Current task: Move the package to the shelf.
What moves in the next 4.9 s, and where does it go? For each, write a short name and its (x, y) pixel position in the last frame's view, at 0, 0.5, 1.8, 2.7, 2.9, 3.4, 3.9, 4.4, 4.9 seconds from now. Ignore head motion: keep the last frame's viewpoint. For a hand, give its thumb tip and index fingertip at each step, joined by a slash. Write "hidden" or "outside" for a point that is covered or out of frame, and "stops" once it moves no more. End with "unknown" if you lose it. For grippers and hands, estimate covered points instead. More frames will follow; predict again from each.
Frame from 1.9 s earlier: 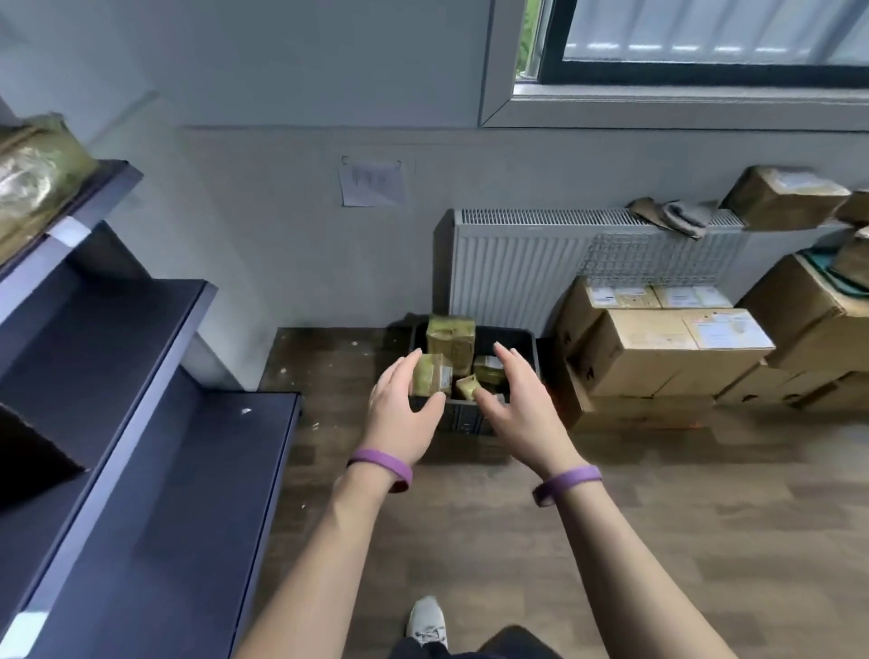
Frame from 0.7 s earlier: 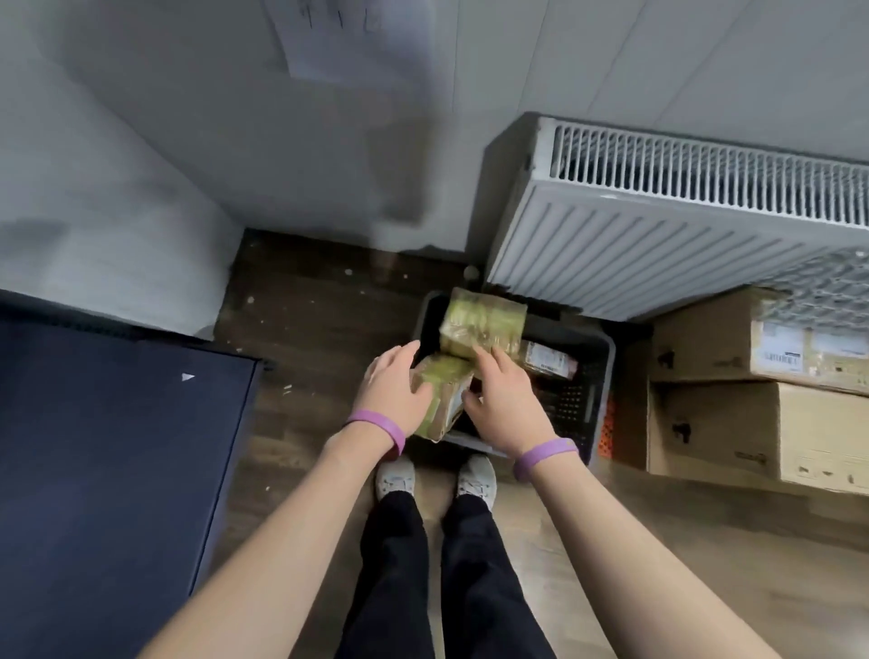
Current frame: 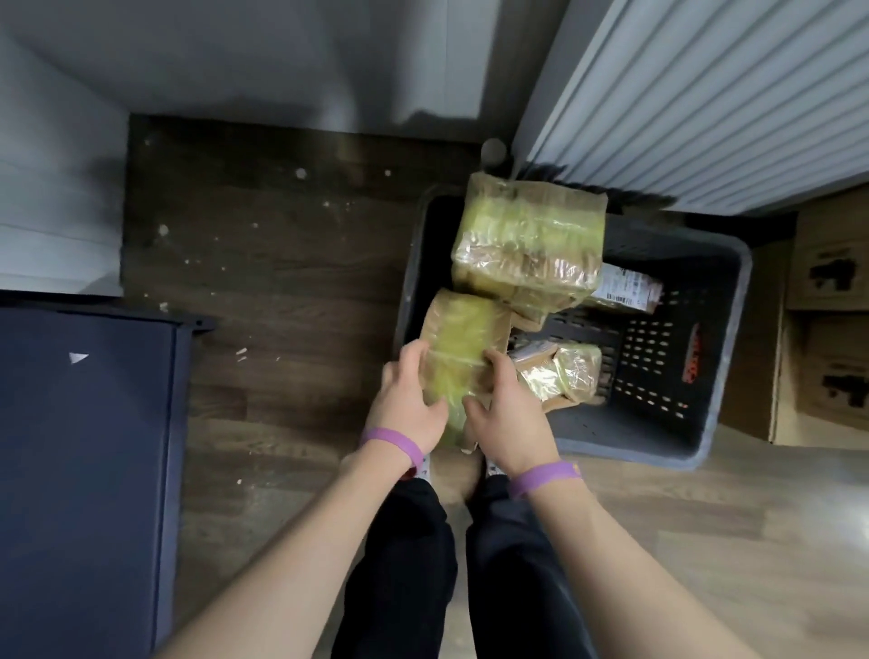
brown cardboard package with yellow tape and white label: (462, 359) (427, 371) hidden hidden hidden hidden hidden hidden hidden
left hand: (440, 397)/(432, 343) (312, 489)/(208, 527) unknown
right hand: (471, 398)/(487, 349) (513, 560)/(490, 447) unknown

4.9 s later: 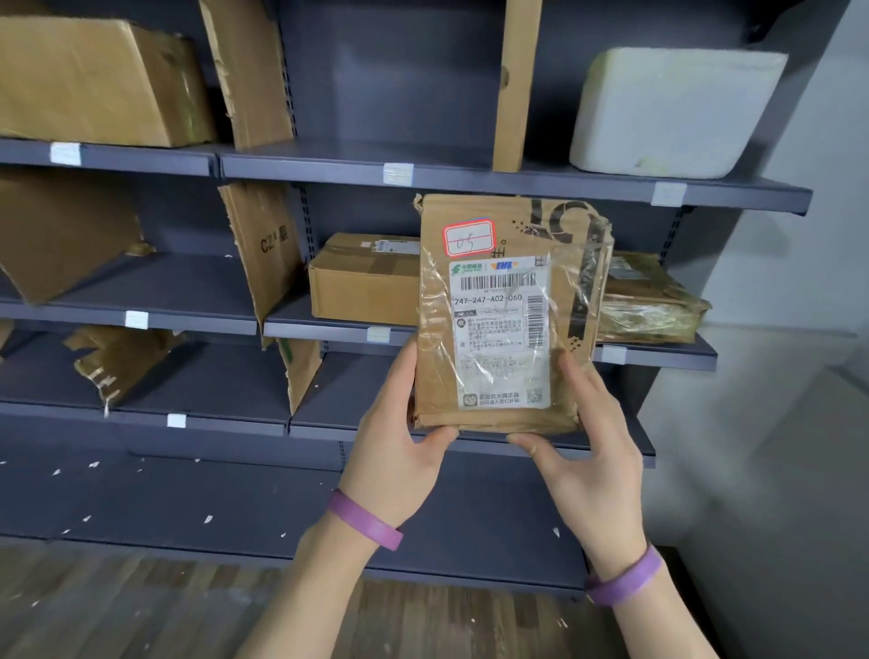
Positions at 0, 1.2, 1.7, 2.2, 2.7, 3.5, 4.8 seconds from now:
brown cardboard package with yellow tape and white label: (508, 314) (159, 310) outside outside outside outside outside
left hand: (454, 426)/(435, 331) (159, 421)/(103, 328) outside outside outside outside outside
right hand: (512, 437)/(565, 356) (222, 404)/(224, 319) outside outside outside outside outside

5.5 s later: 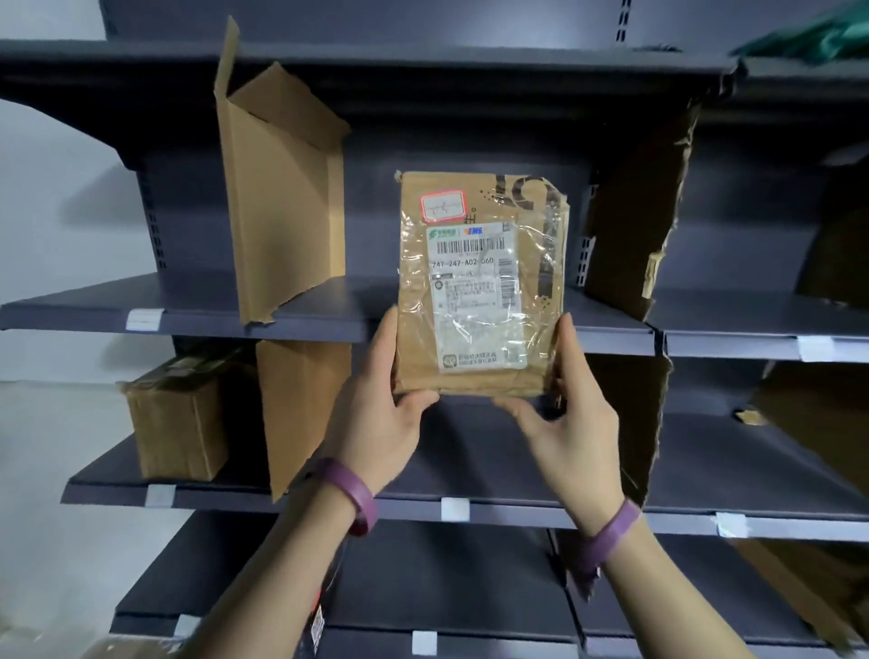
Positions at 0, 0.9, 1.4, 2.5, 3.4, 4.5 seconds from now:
left hand: (426, 397)/(410, 303) (439, 278)/(425, 253) (431, 359)/(448, 311) (470, 397)/(467, 342) outside outside
right hand: (493, 399)/(560, 313) (502, 283)/(527, 232) (507, 366)/(508, 323) (527, 410)/(533, 352) outside unknown

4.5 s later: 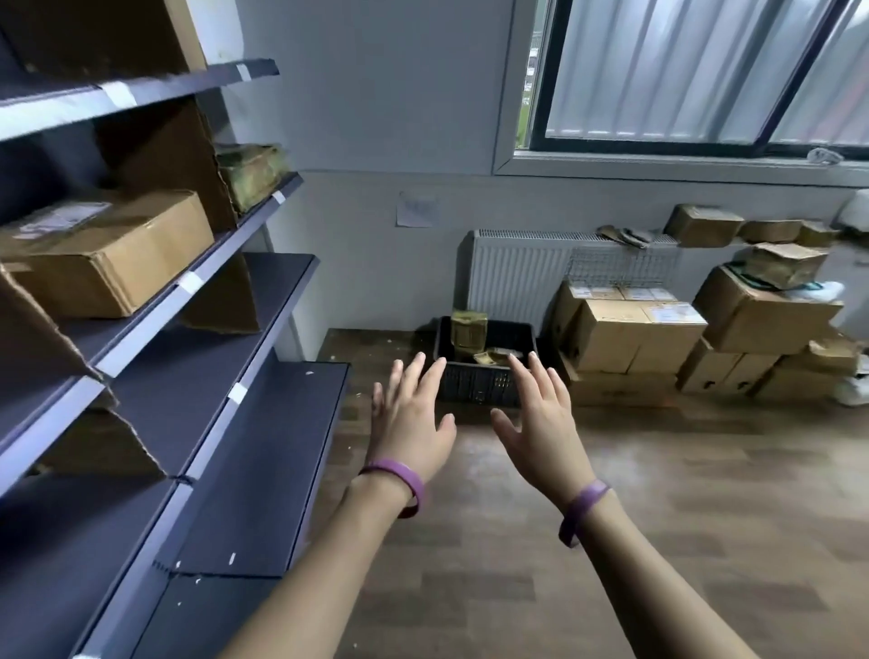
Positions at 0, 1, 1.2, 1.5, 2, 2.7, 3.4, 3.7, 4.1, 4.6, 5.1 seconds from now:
box wrapped in glossy yellow-green tape: (468, 332) (468, 332) (468, 332) (468, 332) (468, 332) (469, 331) (471, 246) (470, 196) (460, 172) (463, 174) (460, 162)
left hand: (446, 406)/(440, 351) (485, 236)/(480, 213) (477, 231)/(472, 212) (469, 216)/(465, 201) (468, 244)/(466, 236) (461, 323)/(459, 315) (459, 232)/(460, 222) (458, 184)/(459, 171) (463, 166)/(467, 143) (456, 141)/(454, 136) (448, 138)/(444, 142)
right hand: (495, 411)/(512, 356) (509, 244)/(517, 220) (502, 241)/(510, 221) (488, 220)/(493, 204) (487, 261)/(490, 251) (478, 327)/(481, 316) (481, 232)/(486, 227) (485, 187)/(487, 176) (480, 161)/(477, 149) (473, 146)/(479, 130) (473, 145)/(486, 125)

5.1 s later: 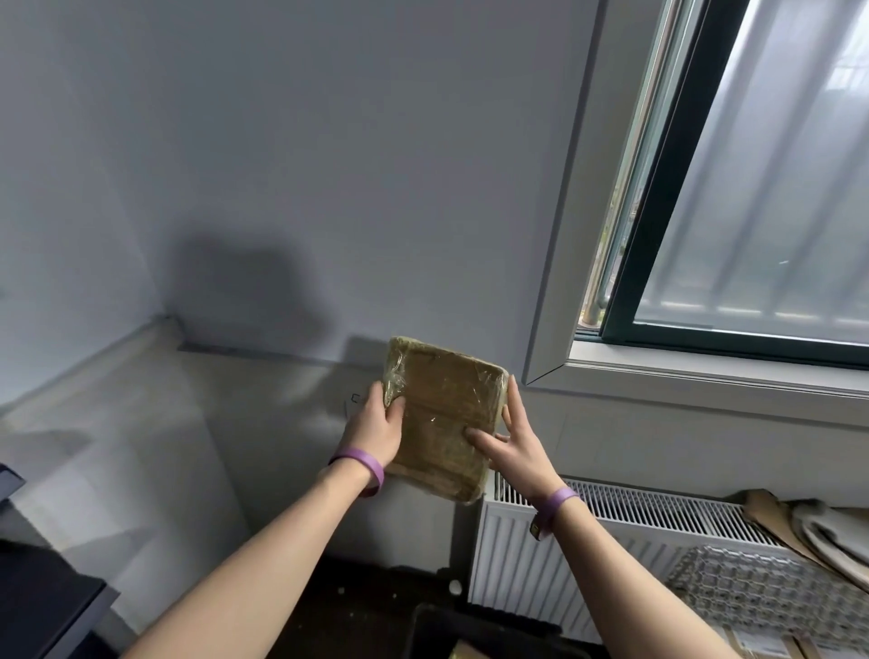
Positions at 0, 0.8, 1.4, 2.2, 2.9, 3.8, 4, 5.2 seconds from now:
box wrapped in glossy yellow-green tape: (441, 419) (444, 424) (448, 396) (448, 424) (414, 417) (296, 356) (269, 350) hidden
left hand: (400, 396)/(393, 398) (404, 393)/(390, 385) (427, 414)/(409, 391) (397, 396)/(397, 382) (360, 410)/(342, 386) (242, 429)/(200, 363) (229, 434)/(165, 359) unknown
right hand: (461, 436)/(504, 370) (483, 425)/(496, 428) (492, 431)/(486, 413) (481, 427)/(502, 390) (451, 400)/(461, 410) (287, 436)/(316, 342) (266, 427)/(304, 329) unknown

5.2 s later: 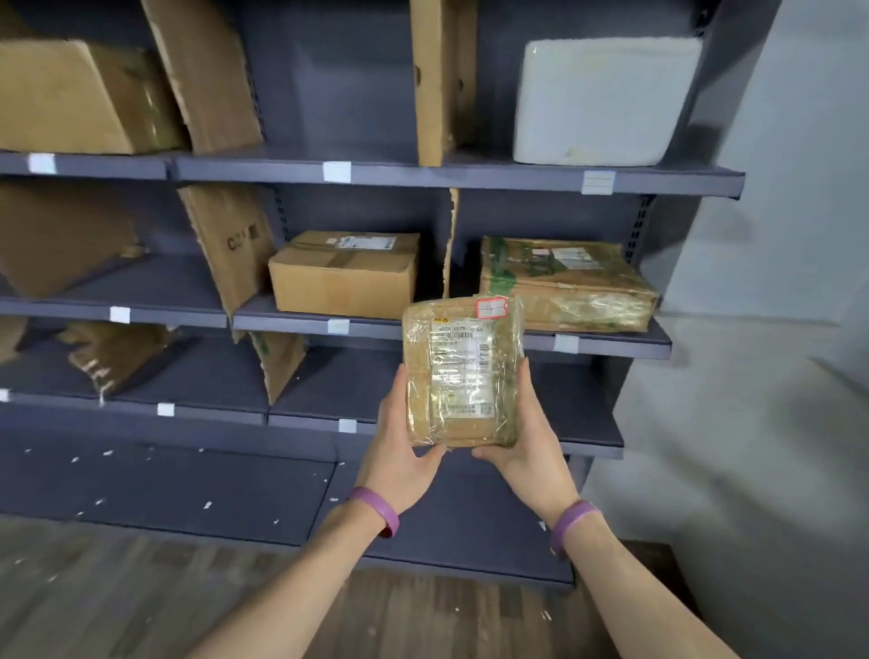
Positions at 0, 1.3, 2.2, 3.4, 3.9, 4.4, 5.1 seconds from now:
box wrapped in glossy yellow-green tape: (463, 371) (270, 398) (310, 449) (328, 387) (337, 381) (336, 381) (346, 375)
left hand: (449, 440)/(404, 364) (252, 455)/(235, 391) (292, 499)/(285, 448) (311, 424)/(303, 380) (319, 401)/(312, 376) (304, 446)/(316, 412) (320, 430)/(332, 403)
right hand: (478, 443)/(507, 349) (269, 450)/(284, 376) (299, 493)/(336, 438) (318, 422)/(347, 373) (336, 405)/(368, 375) (348, 449)/(346, 414) (353, 432)/(358, 401)

